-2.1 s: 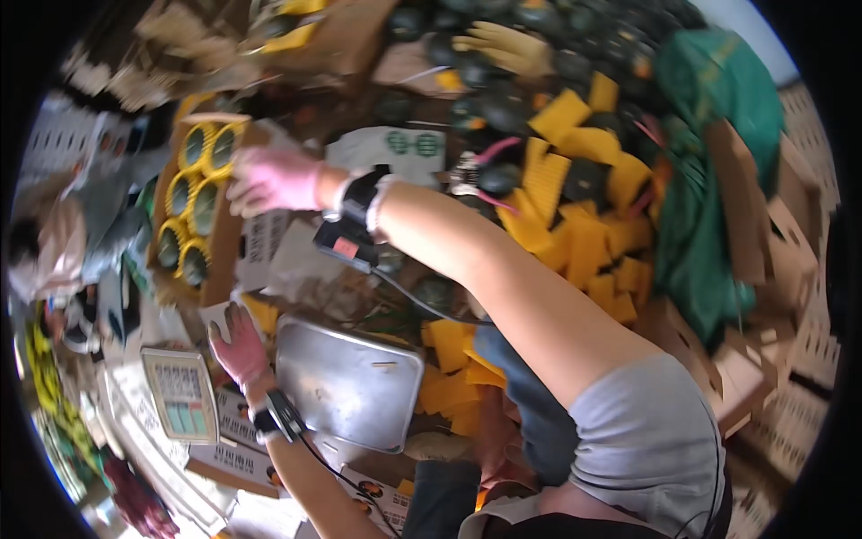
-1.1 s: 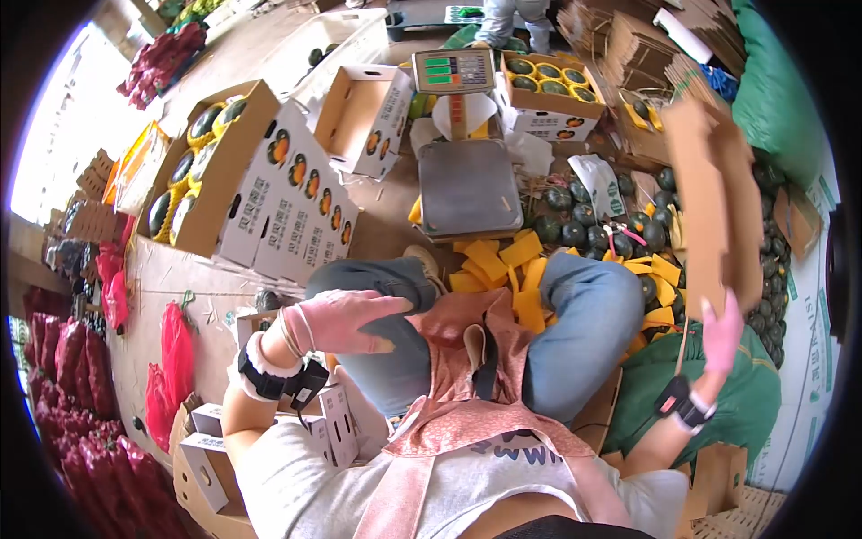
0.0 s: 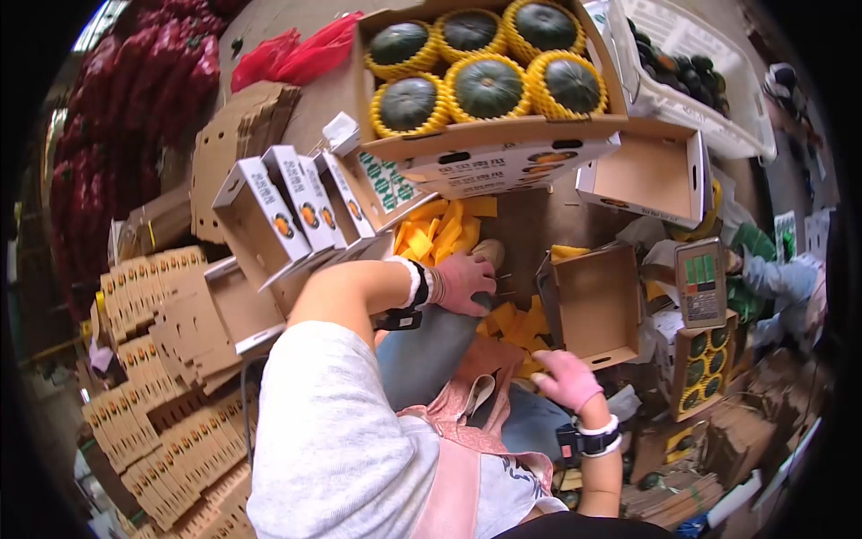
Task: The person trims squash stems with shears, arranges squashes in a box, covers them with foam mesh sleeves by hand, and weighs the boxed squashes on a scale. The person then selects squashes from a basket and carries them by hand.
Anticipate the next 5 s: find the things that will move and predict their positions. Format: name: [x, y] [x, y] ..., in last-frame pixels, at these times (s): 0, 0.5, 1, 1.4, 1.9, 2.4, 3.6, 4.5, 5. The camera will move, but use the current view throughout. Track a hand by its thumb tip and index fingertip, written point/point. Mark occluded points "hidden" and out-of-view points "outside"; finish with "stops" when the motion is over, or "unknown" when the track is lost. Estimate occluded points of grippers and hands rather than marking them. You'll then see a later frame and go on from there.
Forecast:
left hand: [481, 311]/[491, 291] [337, 326]/[343, 318] [242, 348]/[252, 345] [213, 225]/[228, 229] [206, 29]/[213, 39] outside outside [655, 8]/[655, 8] [657, 9]/[656, 9]
right hand: [536, 377]/[538, 353] [369, 195]/[363, 115] unknown

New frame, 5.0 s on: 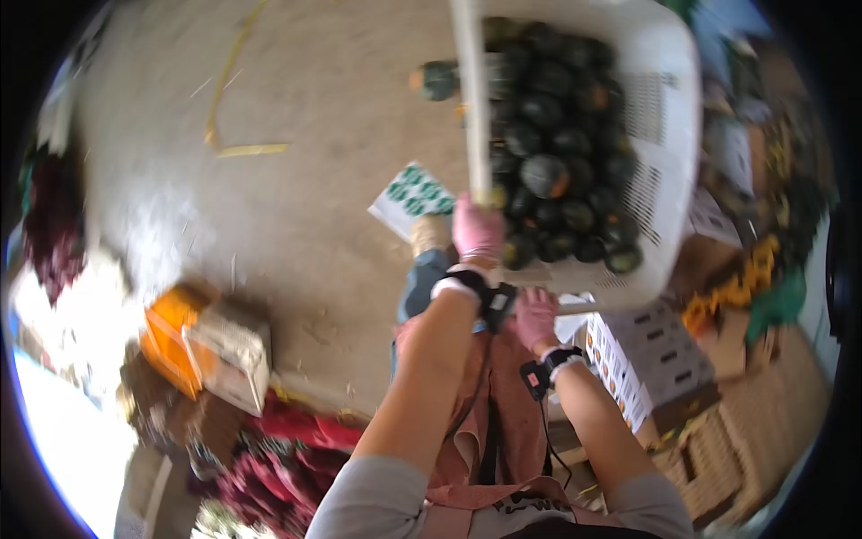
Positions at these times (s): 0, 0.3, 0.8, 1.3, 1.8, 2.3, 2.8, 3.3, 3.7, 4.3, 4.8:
white plastic basket of squashes: [572, 151] [561, 147] [558, 147] [556, 141] [553, 163] stops
green squash with bright orange patch: [593, 94] [593, 94] [593, 94] [593, 94] [602, 102] [503, 136] [413, 232] [435, 262] [436, 295] [426, 301] [424, 298]
grey-green squash with orange blush: [544, 175] [544, 175] [544, 175] [544, 175] [544, 175] [544, 175] [510, 173] [509, 307] [488, 318] [480, 320] [478, 319]
left hand: [491, 205]/[476, 196] [488, 203]/[463, 189] [489, 202]/[467, 186] [490, 212]/[466, 189] [501, 196]/[459, 144] [488, 157]/[511, 121] [400, 232]/[438, 211] [451, 248]/[465, 258] [466, 291]/[462, 300] [455, 292]/[452, 299] [451, 290]/[450, 301]
right hand: [506, 318]/[518, 291] [494, 319]/[514, 295] [494, 320]/[508, 288] [596, 118]/[619, 110] [601, 99]/[613, 95] [606, 136]/[606, 122] [507, 187]/[519, 161] [498, 331]/[499, 330] [631, 277]/[639, 255] [619, 245]/[625, 213] [622, 253]/[626, 223]

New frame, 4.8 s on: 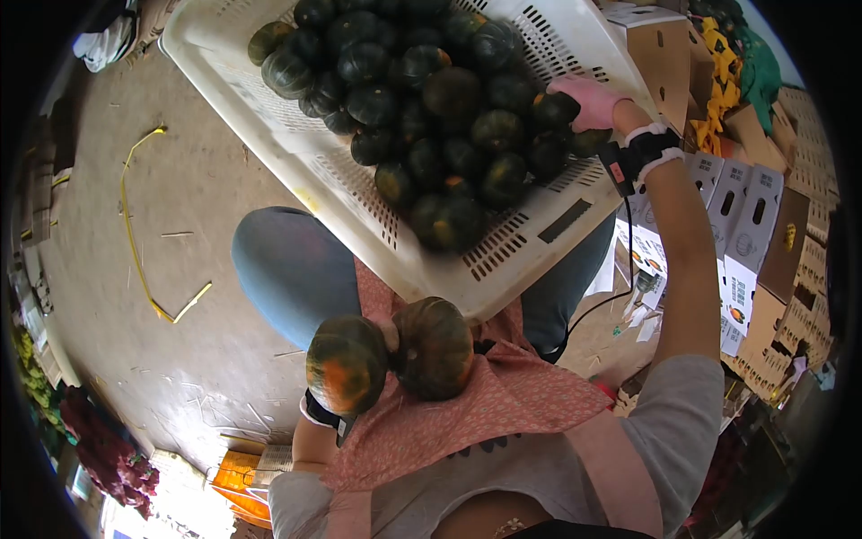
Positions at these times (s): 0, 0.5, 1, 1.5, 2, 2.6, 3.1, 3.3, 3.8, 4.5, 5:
green squash with bright orange patch: [346, 364] [347, 364] [342, 362] [189, 297] [147, 166] [113, 217] [147, 112] [149, 100] [168, 96] [164, 131] [129, 179]
grey-green squash with orange blush: [432, 348] [431, 348] [417, 345] [252, 221] [205, 87] [154, 105] [213, 22] [222, 12] [250, 12] [223, 47] [176, 77]
dark green squash with pale ribs: hidden hidden hidden hidden hidden [377, 104] [418, 66] [520, 55] [520, 69] hidden hidden
left hand: [366, 334]/[384, 346] [373, 338]/[388, 345] [362, 335]/[373, 343] [200, 272]/[226, 219] [254, 115]/[200, 72] [204, 135]/[166, 93] [274, 50]/[201, 28] [268, 52]/[203, 15] [297, 55]/[227, 19] [133, 149]/[182, 61] [223, 108]/[164, 91]
right hand: [579, 127]/[553, 91] [477, 186]/[429, 173] [484, 236]/[448, 208] [515, 141]/[503, 132] [424, 222]/[415, 220] [369, 151]/[359, 148] [443, 90]/[422, 22] [585, 36]/[470, 6] [608, 46]/outside unknown

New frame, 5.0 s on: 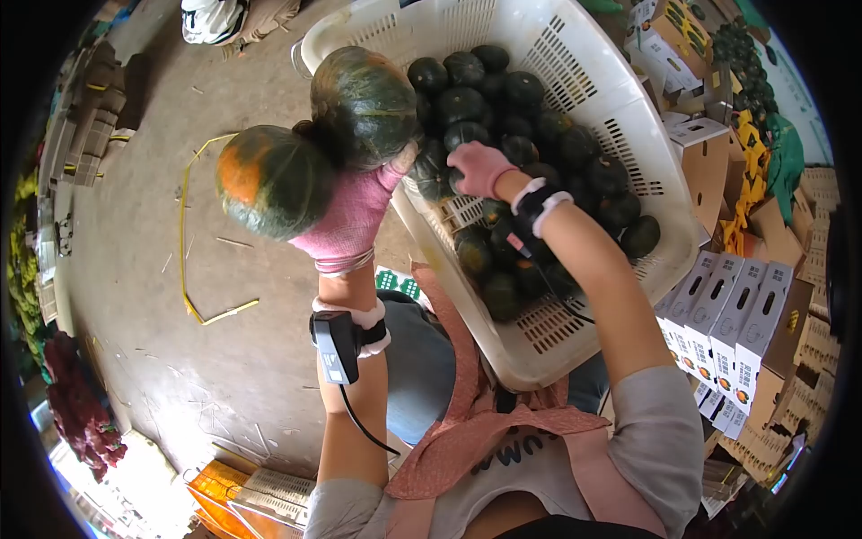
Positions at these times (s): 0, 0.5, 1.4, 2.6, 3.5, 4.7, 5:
green squash with bright orange patch: [273, 182] [258, 175] [249, 222] [284, 153] [276, 162] [234, 235] [237, 195]
grey-green squash with orange blush: [364, 106] [344, 102] [333, 130] [371, 91] [364, 96] [302, 142] [297, 119]
small striped green squash: [466, 139] [501, 152] [497, 90] stops
ribbed dark green squash: hidden hidden [476, 199] [543, 183] [546, 292] [531, 277] [527, 273]
left hand: [414, 163]/[329, 110] [350, 160]/[311, 110] [326, 203]/[306, 155] [389, 135]/[346, 103] [352, 144]/[341, 105] [226, 215]/[257, 149] [226, 182]/[257, 123]
right hand: [460, 180]/[452, 164] [500, 166]/[509, 135] [476, 179]/[475, 172] [596, 151]/[524, 138] [557, 300]/[527, 277] [432, 177]/[446, 183] [542, 245]/[515, 219]

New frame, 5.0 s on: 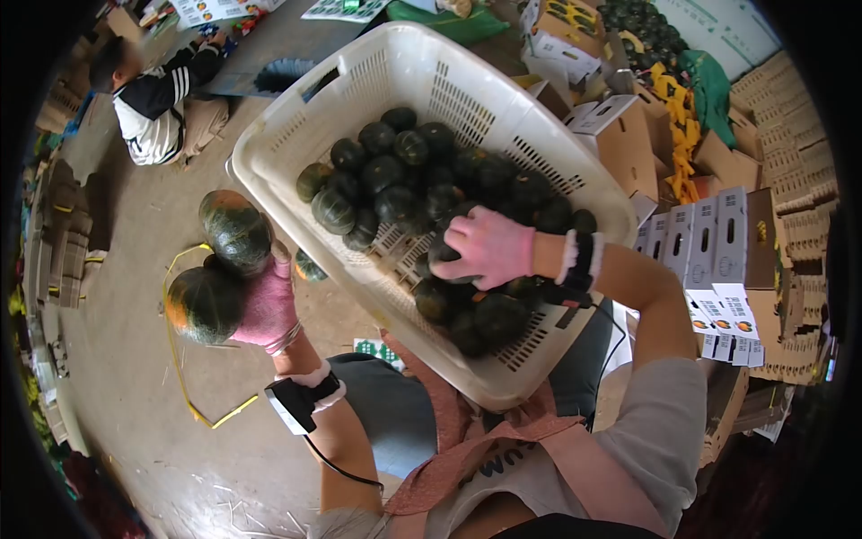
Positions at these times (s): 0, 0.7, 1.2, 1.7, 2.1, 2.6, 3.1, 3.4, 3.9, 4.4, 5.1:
green squash with bright orange patch: [205, 305] [208, 323] [207, 343] [206, 351] [209, 332] [247, 260] [250, 278] [261, 277] [260, 266] [250, 255] [248, 257]
grey-green squash with orange blush: [236, 233] [239, 247] [235, 265] [231, 271] [242, 253] [297, 210] [292, 214] [304, 208] [303, 204] [296, 197] [291, 199]
round dark green squash: hidden hidden hidden [379, 214] [410, 227] [427, 269] [427, 269] [427, 269] [427, 267] [446, 267] [411, 266]
left hand: [194, 296]/[206, 243] [211, 319]/[213, 261] [228, 318]/[219, 257] [193, 331]/[209, 255] [202, 312]/[217, 248] [332, 232]/[268, 218] [328, 243]/[270, 227] [347, 238]/[294, 213] [339, 229]/[289, 210] [344, 218]/[289, 200] [333, 217]/[288, 204]
right hand: [477, 278]/[442, 264] [380, 234]/[389, 229] [384, 251]/[382, 244] [397, 222]/[379, 196] [421, 236]/[403, 217] [436, 247]/[435, 245] [403, 226]/[396, 226] [422, 232]/[402, 217] [430, 267]/[414, 254] [456, 231]/[433, 242] [422, 196]/[425, 191]

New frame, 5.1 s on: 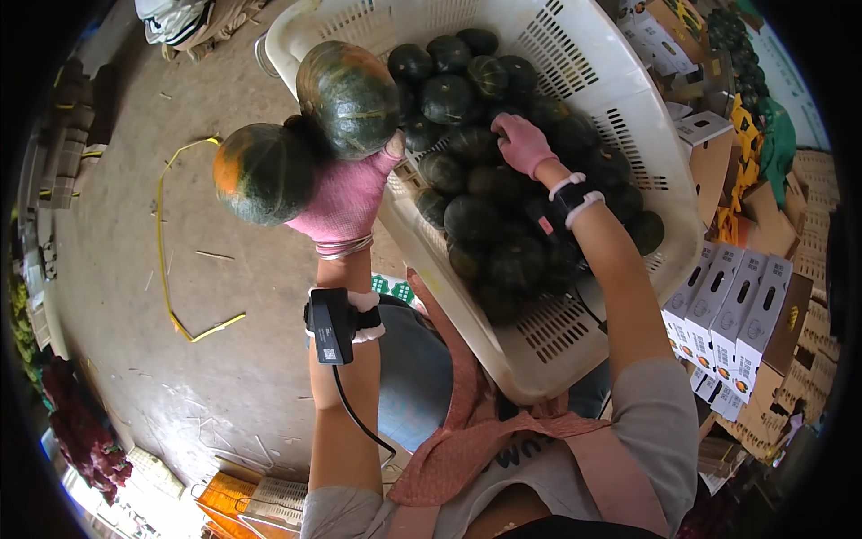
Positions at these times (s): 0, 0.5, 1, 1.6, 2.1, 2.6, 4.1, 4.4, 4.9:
green squash with bright orange patch: [265, 172] [265, 175] [265, 171] [265, 171] [267, 168] [265, 167] outside outside outside
grey-green squash with orange blush: [347, 100] [346, 103] [348, 100] [347, 101] [346, 100] [344, 100] outside outside outside
ribbed dark green squash: [517, 263] [517, 263] [517, 263] [517, 263] [492, 241] [468, 253] stops
brownish green squash: [493, 185] [493, 185] [493, 185] [493, 185] [493, 185] [493, 185] [586, 213] [560, 310] [531, 237]
left hand: [406, 138]/[340, 105] [393, 139]/[336, 108] [330, 142]/[330, 106] [374, 132]/[332, 106] [330, 147]/[325, 101] [280, 142]/[318, 101] outside outside outside
right hand: [494, 135]/[498, 131] [432, 181]/[442, 154] [461, 217]/[457, 185] [528, 185]/[536, 153] [503, 278]/[483, 212] [523, 173]/[505, 161] [613, 235]/[635, 182] [580, 340]/[558, 337] [569, 39]/[566, 22]

